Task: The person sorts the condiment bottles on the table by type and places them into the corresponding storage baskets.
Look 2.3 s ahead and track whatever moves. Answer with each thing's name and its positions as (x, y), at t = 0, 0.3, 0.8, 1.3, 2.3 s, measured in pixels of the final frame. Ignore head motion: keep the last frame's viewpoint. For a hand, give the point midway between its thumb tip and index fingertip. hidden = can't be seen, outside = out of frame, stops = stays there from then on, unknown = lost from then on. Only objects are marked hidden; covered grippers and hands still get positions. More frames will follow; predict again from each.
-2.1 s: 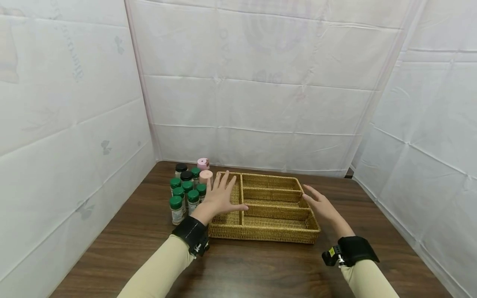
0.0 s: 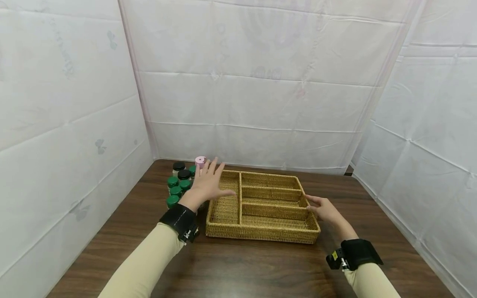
left hand: (223, 177) (216, 166) (204, 169) (202, 173) (201, 168)

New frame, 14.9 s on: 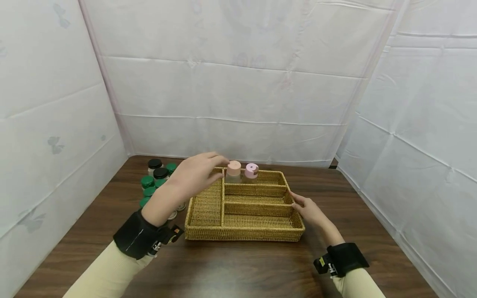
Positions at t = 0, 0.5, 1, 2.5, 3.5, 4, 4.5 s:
green-capped spice bottle: (145, 203) (145, 203) (145, 203) (150, 217) (164, 202) (186, 195) (213, 183)
left hand: (220, 171) (196, 165) (174, 171) (145, 207) (160, 193) (185, 186) (213, 176)

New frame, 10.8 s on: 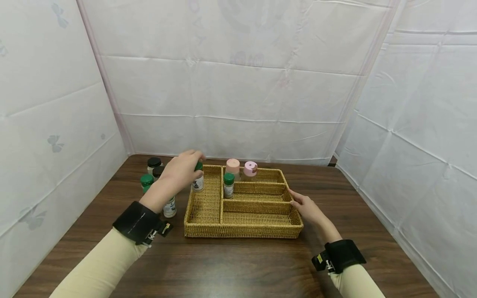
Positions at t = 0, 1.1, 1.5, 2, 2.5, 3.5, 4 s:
green-capped spice bottle: (198, 177) (241, 181) (241, 184) stops
left hand: (198, 168) (243, 173) (243, 176) (242, 178) (242, 179) (240, 180) (236, 178)

